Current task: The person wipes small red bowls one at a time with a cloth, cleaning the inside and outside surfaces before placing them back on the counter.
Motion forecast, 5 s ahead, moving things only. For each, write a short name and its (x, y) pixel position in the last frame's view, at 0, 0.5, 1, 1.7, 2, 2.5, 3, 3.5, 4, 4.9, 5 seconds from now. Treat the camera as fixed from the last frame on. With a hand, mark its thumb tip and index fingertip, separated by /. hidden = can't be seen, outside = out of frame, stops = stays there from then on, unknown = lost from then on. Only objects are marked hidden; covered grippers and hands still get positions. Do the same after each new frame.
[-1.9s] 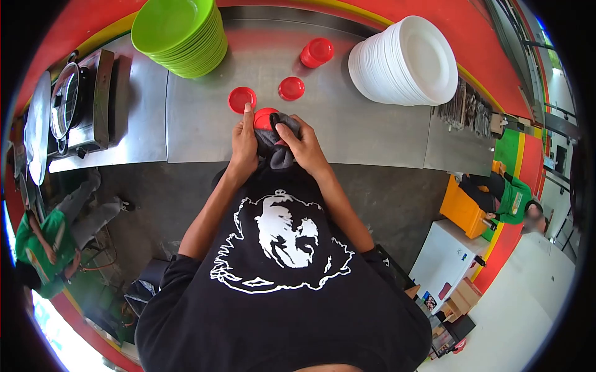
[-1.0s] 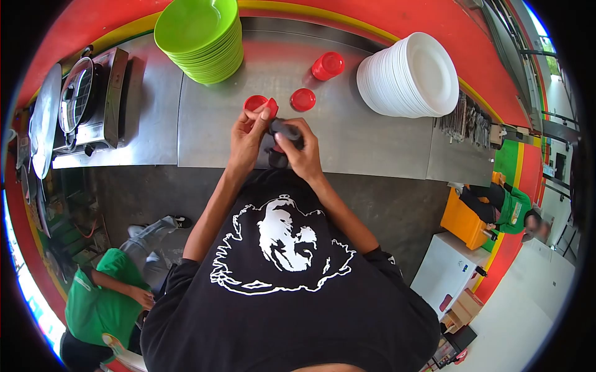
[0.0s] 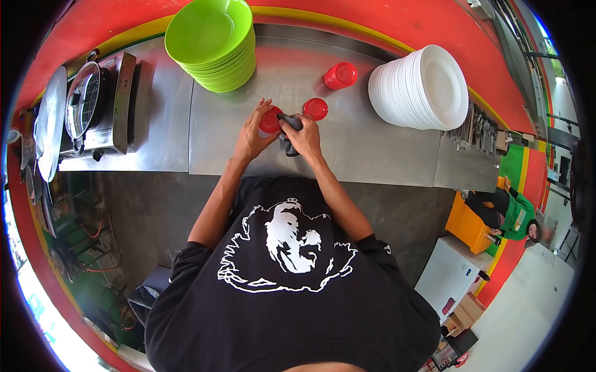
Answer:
dark grey cloth: (292, 130) (291, 130) (291, 131) (327, 145) (321, 141) (322, 138) (324, 135) (332, 160) (306, 156) (296, 179) (281, 194)
small red bowl: (315, 109) (315, 109) (315, 109) (315, 109) (315, 109) (316, 108) (317, 110) (324, 146) (281, 143) (286, 149) (286, 150)
left hand: (278, 131)/(273, 104) (279, 130)/(269, 101) (280, 131)/(268, 102) (320, 128)/(306, 105) (313, 117)/(303, 102) (316, 117)/(304, 100) (317, 123)/(304, 105) (329, 145)/(329, 130) (273, 120)/(296, 128) (278, 147)/(297, 143) (273, 145)/(299, 149)
right hand: (282, 122)/(288, 122) (281, 122)/(289, 121) (281, 121)/(288, 122) (327, 130)/(332, 123) (319, 128)/(333, 115) (315, 129)/(330, 107) (322, 125)/(332, 113) (328, 146)/(326, 143) (314, 154)/(317, 144) (302, 163)/(293, 160) (283, 183)/(280, 169)

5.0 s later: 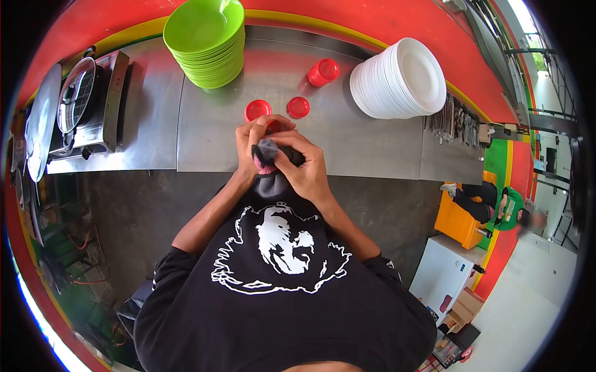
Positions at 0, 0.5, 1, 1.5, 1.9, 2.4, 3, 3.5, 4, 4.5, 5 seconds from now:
dark grey cloth: (271, 166) (283, 157) (304, 145) (286, 143) (307, 134) (304, 138) (301, 144) (296, 143) (293, 141) (315, 129) (278, 140)
small red bowl: (275, 128) (275, 138) (279, 140) (278, 128) (286, 134) (291, 160) (291, 161) (286, 163) (284, 164) (271, 135) (271, 138)
left hand: (263, 119)/(287, 126) (271, 123)/(288, 128) (271, 121)/(289, 120) (271, 114)/(297, 115) (271, 111)/(282, 125) (295, 128)/(282, 144) (295, 125)/(280, 151) (288, 130)/(274, 153) (287, 136)/(271, 151) (254, 111)/(276, 113) (259, 118)/(284, 109)
right hand: (273, 155)/(270, 141) (284, 149)/(279, 130) (317, 121)/(300, 121) (291, 152)/(286, 131) (291, 144)/(295, 137) (303, 131)/(299, 144) (303, 125)/(295, 142) (293, 128)/(286, 143) (294, 124)/(283, 142) (311, 128)/(310, 119) (268, 147)/(269, 129)

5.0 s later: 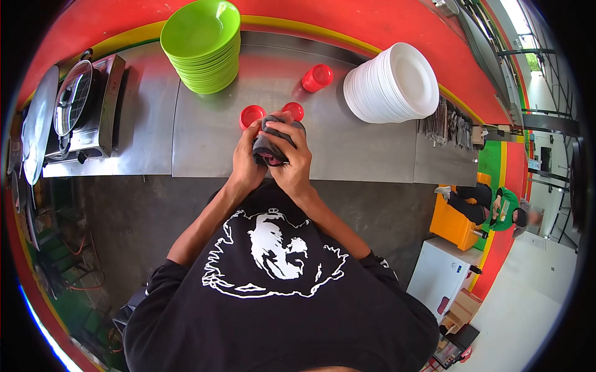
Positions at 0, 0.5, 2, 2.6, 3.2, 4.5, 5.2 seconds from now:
dark grey cloth: (273, 144) (291, 144) (280, 140) (276, 120) (270, 115) (299, 135) (306, 132)
small red bowl: (266, 143) (266, 146) (260, 125) (256, 120) stops
left hand: (255, 123)/(279, 114) (256, 128)/(274, 122) (249, 113)/(259, 111) (249, 107)/(249, 102) (245, 110)/(246, 100) (288, 124)/(283, 107) (304, 110)/(304, 106)
right hand: (264, 152)/(264, 134) (283, 137)/(291, 134) (267, 137)/(278, 121) (269, 116)/(274, 115) (265, 114)/(270, 107) (299, 119)/(304, 115) (295, 124)/(296, 120)

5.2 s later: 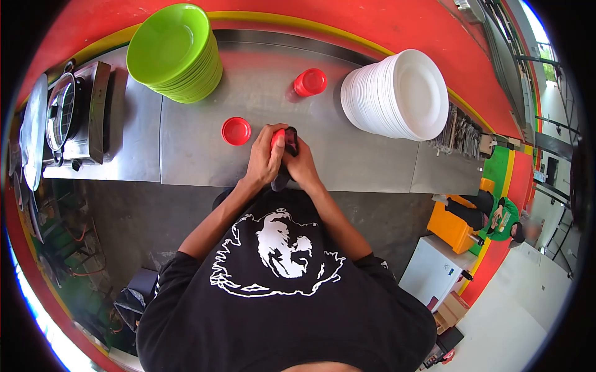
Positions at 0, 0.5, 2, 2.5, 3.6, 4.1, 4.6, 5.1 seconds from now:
dark grey cloth: (288, 153) (242, 154) (250, 172) (253, 186) (256, 177) (275, 175) (281, 192) (274, 199)
small red bowl: (277, 141) hidden (240, 164) hidden (243, 170) (261, 188) (277, 179) (274, 186)
left hand: (283, 136)/(285, 128) (240, 141)/(256, 137) (231, 155)/(249, 158) (234, 150)/(255, 152) (233, 145)/(256, 144) (245, 161)/(254, 169) (270, 161)/(273, 143) (273, 158)/(271, 160)
right hand: (275, 146)/(279, 139) (254, 173)/(246, 152) (250, 183)/(248, 169) (257, 192)/(259, 163) (257, 211)/(259, 186) (265, 208)/(273, 188) (268, 214)/(285, 185) (270, 205)/(280, 183)

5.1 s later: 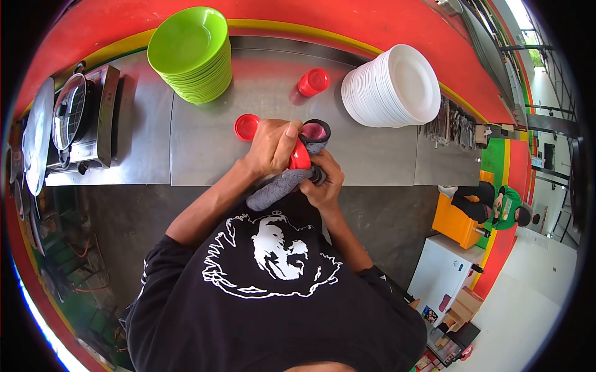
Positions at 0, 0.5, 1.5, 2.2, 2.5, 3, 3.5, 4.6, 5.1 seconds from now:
dark grey cloth: (296, 172) (292, 168) (269, 159) (258, 162) (249, 170) (267, 174) (257, 161) (243, 180) (267, 166)
small red bowl: (298, 155) (296, 154) (277, 141) (278, 140) (269, 149) (285, 143) (262, 135) (254, 144) (264, 148)
left hand: (298, 127)/(293, 136) (293, 119)/(290, 146) (272, 111)/(277, 132) (272, 113)/(271, 123) (269, 122)/(279, 135) (282, 136)/(284, 143) (259, 124)/(277, 121) (242, 128)/(269, 130) (254, 135)/(271, 137)
right hand: (294, 177)/(301, 158) (291, 176)/(294, 155) (279, 167)/(283, 148) (277, 162)/(282, 147) (264, 176)/(273, 147) (288, 158)/(293, 150) (278, 151)/(289, 140) (263, 163)/(273, 159) (295, 144)/(293, 133)

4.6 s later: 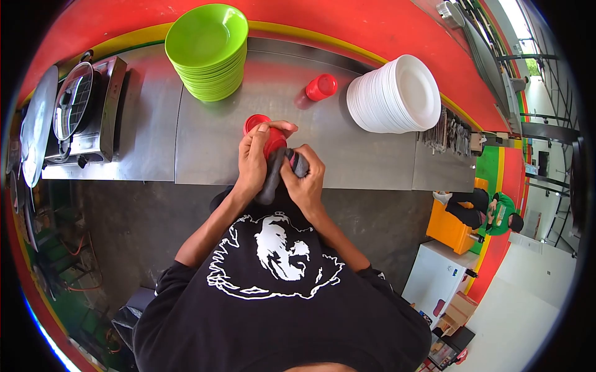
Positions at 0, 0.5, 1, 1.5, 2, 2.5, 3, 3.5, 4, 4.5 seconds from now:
dark grey cloth: (282, 168) (301, 158) (298, 158) (286, 125) (275, 121) (282, 120) (282, 120) (282, 120) (312, 128) (319, 124)
small red bowl: (273, 141) (282, 145) (279, 150) (264, 131) (261, 125) (260, 124) (265, 102) (267, 96) stops
stack of small red bowls: (255, 126) (255, 126) (255, 126) (255, 126) (255, 126) (260, 125) (265, 103) (266, 98) stops
left hand: (265, 124)/(290, 128) (275, 132)/(290, 135) (283, 169)/(279, 158) (270, 144)/(267, 120) (266, 139)/(265, 118) (251, 118)/(249, 110) (257, 92)/(262, 91) (258, 86)/(259, 84) (266, 131)/(270, 136) (311, 90)/(304, 88)
right hand: (280, 160)/(290, 157) (312, 143)/(309, 133) (289, 152)/(291, 150) (274, 131)/(280, 127) (269, 128)/(275, 121) (264, 124)/(266, 122) (269, 104)/(270, 104) (274, 99)/(279, 102) (311, 125)/(311, 124) (340, 102)/(335, 102)

